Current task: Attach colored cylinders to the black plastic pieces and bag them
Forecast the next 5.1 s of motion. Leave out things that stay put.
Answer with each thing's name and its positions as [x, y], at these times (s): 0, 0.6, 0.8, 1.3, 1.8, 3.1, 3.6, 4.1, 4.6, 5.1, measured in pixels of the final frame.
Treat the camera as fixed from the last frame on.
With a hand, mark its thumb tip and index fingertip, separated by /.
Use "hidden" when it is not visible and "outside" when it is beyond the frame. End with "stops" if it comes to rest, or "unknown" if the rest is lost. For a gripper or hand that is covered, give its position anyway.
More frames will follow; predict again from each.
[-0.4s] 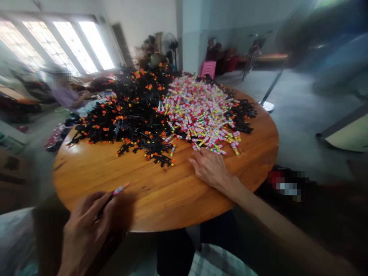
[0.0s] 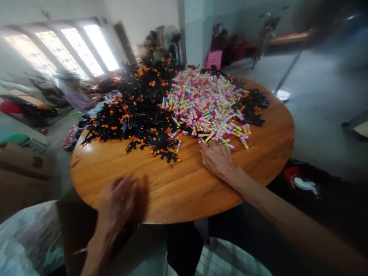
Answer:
black plastic toy gun: [168, 156] [154, 174] [153, 169] [162, 164] [171, 168] [131, 195] hidden hidden hidden hidden
colored cylinder: hidden [198, 152] [192, 152] [186, 151] [182, 160] [143, 182] hidden hidden hidden hidden
black plastic toy gun: hidden hidden hidden hidden hidden hidden hidden [169, 148] [156, 163] [161, 172]
colored cylinder: hidden hidden hidden hidden hidden hidden hidden [195, 153] [195, 153] [178, 164]
right hand: [202, 150]/[201, 146] [201, 155]/[200, 150] [194, 156]/[197, 154] [186, 154]/[187, 154] [182, 162]/[177, 165] [198, 154]/[191, 150] [210, 145]/[203, 142] [200, 160]/[195, 157] [198, 157]/[195, 154] [179, 164]/[178, 168]

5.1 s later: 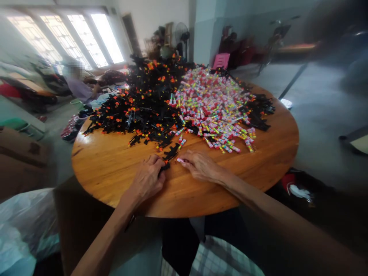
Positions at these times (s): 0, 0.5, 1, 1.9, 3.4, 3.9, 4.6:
black plastic toy gun: [164, 167] [168, 169] [169, 169] [171, 171] hidden hidden hidden
black plastic toy gun: [171, 153] [171, 153] [171, 153] [171, 153] [151, 166] [160, 171] [162, 169]
left hand: [160, 171]/[165, 168] [167, 173]/[173, 168] [168, 172]/[173, 169] [171, 174]/[176, 170] [149, 166]/[152, 170] unknown
right hand: [183, 161]/[181, 165] [180, 164]/[175, 166] [181, 165]/[178, 169] [183, 170]/[177, 174] [166, 174]/[165, 180] [168, 176]/[162, 171] [187, 147]/[180, 148]

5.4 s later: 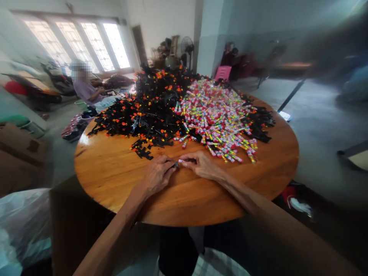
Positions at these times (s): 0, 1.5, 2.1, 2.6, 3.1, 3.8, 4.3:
black plastic toy gun: [173, 165] [107, 191] hidden hidden hidden hidden hidden
colored cylinder: [183, 161] [117, 173] hidden hidden hidden hidden hidden
black plastic toy gun: [142, 152] [142, 152] [142, 152] [154, 159] [165, 162] [166, 163] [167, 165]
left hand: [175, 167]/[178, 168] [111, 192]/[113, 186] [143, 161]/[151, 156] [155, 161]/[156, 161] [166, 166]/[171, 165] [166, 168]/[171, 168] [167, 169]/[172, 169]
right hand: [181, 164]/[178, 165] [190, 153]/[183, 151] [180, 161]/[180, 163] [173, 159]/[172, 161] [174, 159]/[170, 162] [177, 164]/[174, 168] [177, 165]/[175, 170]

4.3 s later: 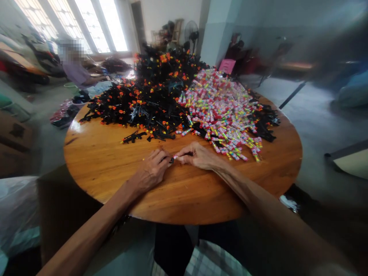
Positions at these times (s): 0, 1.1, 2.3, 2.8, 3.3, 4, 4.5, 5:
black plastic toy gun: [170, 160] [164, 154] [165, 158] [94, 182] hidden hidden hidden hidden
colored cylinder: [178, 157] [173, 151] [172, 158] [112, 165] hidden hidden hidden hidden
black plastic toy gun: [134, 136] [134, 136] [134, 136] [134, 136] [131, 136] [138, 158] [146, 153] [165, 154]
left hand: [168, 164]/[173, 164] [166, 157]/[170, 156] [163, 162]/[168, 161] [105, 182]/[109, 178] [126, 142]/[126, 140] [135, 162]/[138, 156] [149, 155]/[150, 156] [167, 157]/[168, 158]
right hand: [180, 161]/[177, 165] [173, 148]/[174, 156] [172, 157]/[171, 160] [172, 153]/[172, 156] [185, 145]/[180, 138] [183, 157]/[184, 157] [177, 154]/[175, 154] [177, 151]/[174, 155]

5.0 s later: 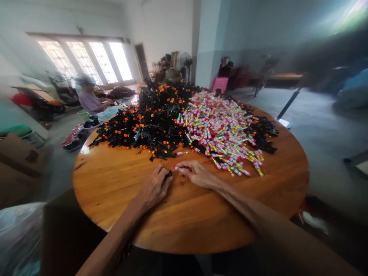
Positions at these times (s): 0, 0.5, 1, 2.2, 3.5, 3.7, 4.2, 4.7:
colored cylinder: [179, 169] [179, 172] [178, 174] [179, 177] hidden hidden hidden hidden
black plastic toy gun: hidden hidden hidden hidden [158, 169] [163, 170] [168, 170] [171, 171]
colored cylinder: [182, 153] [182, 153] [182, 153] [182, 153] [182, 153] [182, 156] [182, 161] [182, 164]
left hand: [170, 178]/[171, 178] [173, 180]/[175, 178] [172, 181]/[175, 181] [173, 182]/[178, 182] [117, 204]/[117, 194] [154, 185]/[159, 175] [170, 171]/[172, 170] [171, 172]/[173, 172]
right hand: [179, 171]/[177, 175] [179, 172]/[177, 177] [179, 172]/[183, 180] [181, 174]/[187, 182] [173, 175]/[168, 171] [180, 165]/[178, 161] [185, 163]/[186, 165] [182, 165]/[183, 172]

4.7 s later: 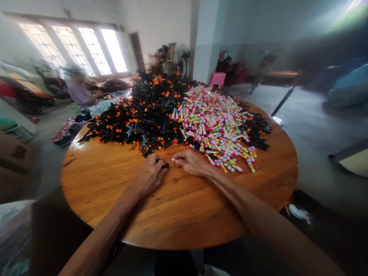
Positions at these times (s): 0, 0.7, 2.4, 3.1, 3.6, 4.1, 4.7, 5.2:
colored cylinder: [175, 159] [172, 163] [167, 167] hidden hidden hidden hidden hidden
black plastic toy gun: hidden hidden hidden hidden [159, 154] [168, 159] [166, 160] [174, 163]
right hand: [176, 161]/[177, 168] [173, 162]/[172, 167] [169, 160]/[172, 169] [170, 149]/[169, 148] [179, 152]/[178, 150] [193, 154]/[190, 150] [184, 161]/[182, 158] [182, 161]/[179, 163]

